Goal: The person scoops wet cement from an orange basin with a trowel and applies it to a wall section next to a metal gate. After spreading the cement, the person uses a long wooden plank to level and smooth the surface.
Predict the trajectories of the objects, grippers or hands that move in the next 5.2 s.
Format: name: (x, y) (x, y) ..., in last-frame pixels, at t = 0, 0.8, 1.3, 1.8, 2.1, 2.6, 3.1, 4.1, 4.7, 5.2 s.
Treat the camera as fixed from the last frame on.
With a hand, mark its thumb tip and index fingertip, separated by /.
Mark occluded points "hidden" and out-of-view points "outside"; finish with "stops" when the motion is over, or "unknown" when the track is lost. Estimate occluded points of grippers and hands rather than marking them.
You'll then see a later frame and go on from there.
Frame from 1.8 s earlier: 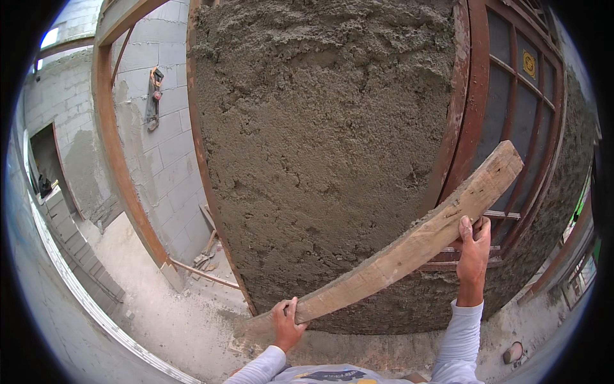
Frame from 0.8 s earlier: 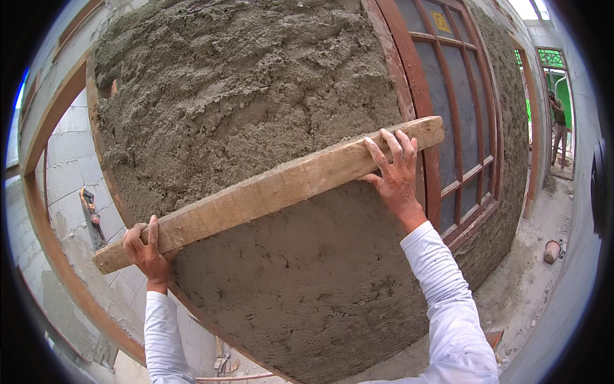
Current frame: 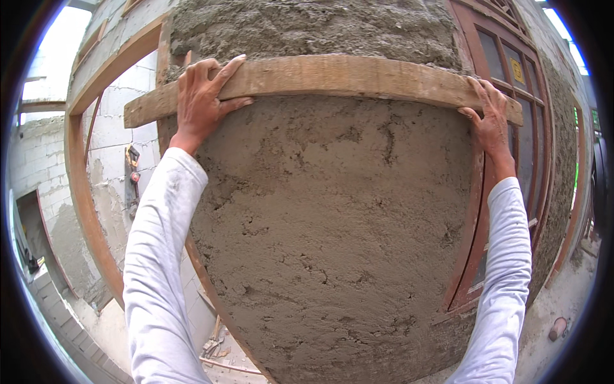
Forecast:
long wooden plank: (326, 75) (331, 106) (342, 51) (319, 18) (300, 41) (305, 35) outside (305, 4) (309, 96) (350, 333)
left hand: (250, 111)/(242, 65) (223, 143)/(206, 98) (236, 97)/(222, 56) (247, 52)/(239, 15) (209, 80)/(199, 43) (205, 78)/(196, 41) (217, 30)/(210, 4) (205, 52)/(194, 23) (214, 144)/(192, 104) (269, 350)/(248, 323)
right hand: (459, 115)/(471, 82) (429, 122)/(442, 84) (441, 71)/(446, 37) (449, 42)/(452, 15) (415, 54)/(421, 21) (410, 47)/(415, 17) (427, 8)/outside (401, 7)/outside (437, 106)/(436, 68) (495, 295)/(520, 271)

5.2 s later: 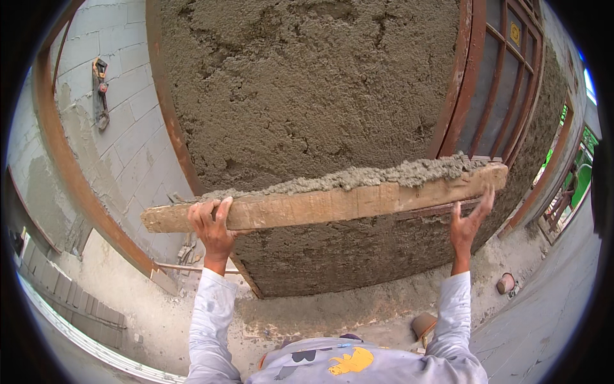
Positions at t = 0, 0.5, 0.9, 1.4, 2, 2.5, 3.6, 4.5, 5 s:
long wooden plank: (331, 204) (423, 253) (373, 269) (373, 262) (277, 292) (202, 355) (230, 375) hidden hidden
left hand: (251, 227)/(228, 200) (341, 296)/(323, 280) (340, 330)/(324, 323) outside (305, 305)/(277, 301) (207, 351)/(199, 360) outside/(185, 382) (420, 340)/(422, 323) (434, 325)/(435, 316)
right hand: (463, 200)/(488, 186) (528, 197)/(521, 186) (383, 252)/(391, 238) (381, 252)/(387, 237) (286, 302)/(282, 271) (364, 293)/(361, 279) (423, 338)/(423, 339) (415, 347)/(410, 349) (418, 350)/(423, 345)

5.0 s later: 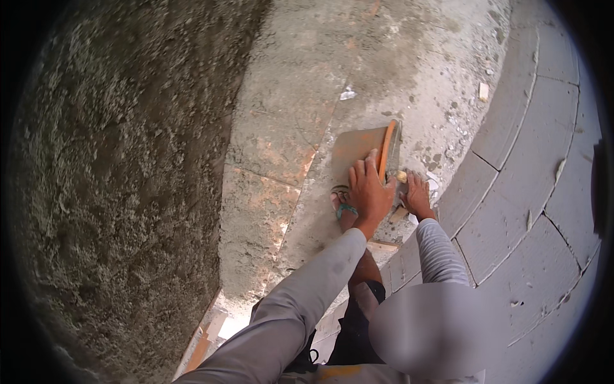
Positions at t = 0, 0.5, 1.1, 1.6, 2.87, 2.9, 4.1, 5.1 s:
cement-coated orange bucket: (365, 156) (299, 215) (238, 308) (269, 302) (276, 303) (276, 303) (275, 302) (278, 318)
steel trowel with wooden handle: (399, 175) (368, 198) (262, 231) (245, 235) (232, 233) (232, 235) (278, 214) (242, 239)
left hand: (389, 178)/(371, 150) (281, 239)/(267, 228) (243, 323)/(245, 321) (273, 306)/(273, 306) (294, 301)/(293, 302) (294, 301)/(293, 302) (296, 299)/(293, 300) (305, 303)/(305, 302)
right hand: (406, 188)/(410, 170) (394, 207)/(391, 190) (268, 230)/(260, 217) (247, 237)/(241, 228) (235, 232)/(230, 223) (233, 235)/(228, 226) (274, 217)/(271, 202) (244, 240)/(239, 231)

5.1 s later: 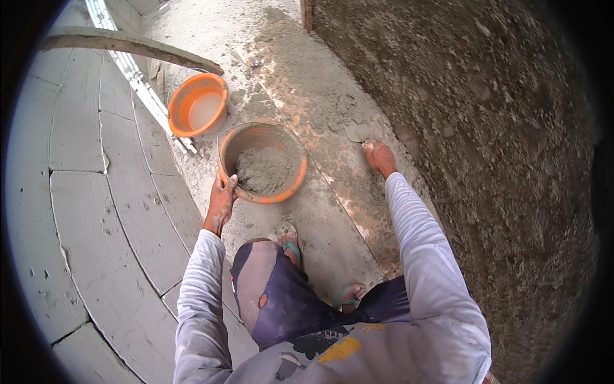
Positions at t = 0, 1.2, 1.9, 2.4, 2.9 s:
cement-coated orange bucket: (262, 162) (205, 167) stops
steel trowel with wooden handle: (360, 138) (375, 193) (332, 161) (267, 161) (271, 147)
bright orange water bucket: (199, 106) (194, 108) (200, 118) (204, 121) (214, 115)
left hand: (234, 175)/(226, 162) (190, 142)/(189, 139) (189, 154)/(187, 146) (201, 139)/(204, 137) (232, 156)/(231, 150)
right hand: (363, 148)/(370, 144) (378, 220)/(389, 211) (344, 192)/(354, 178) (281, 167)/(286, 162) (278, 151)/(281, 150)

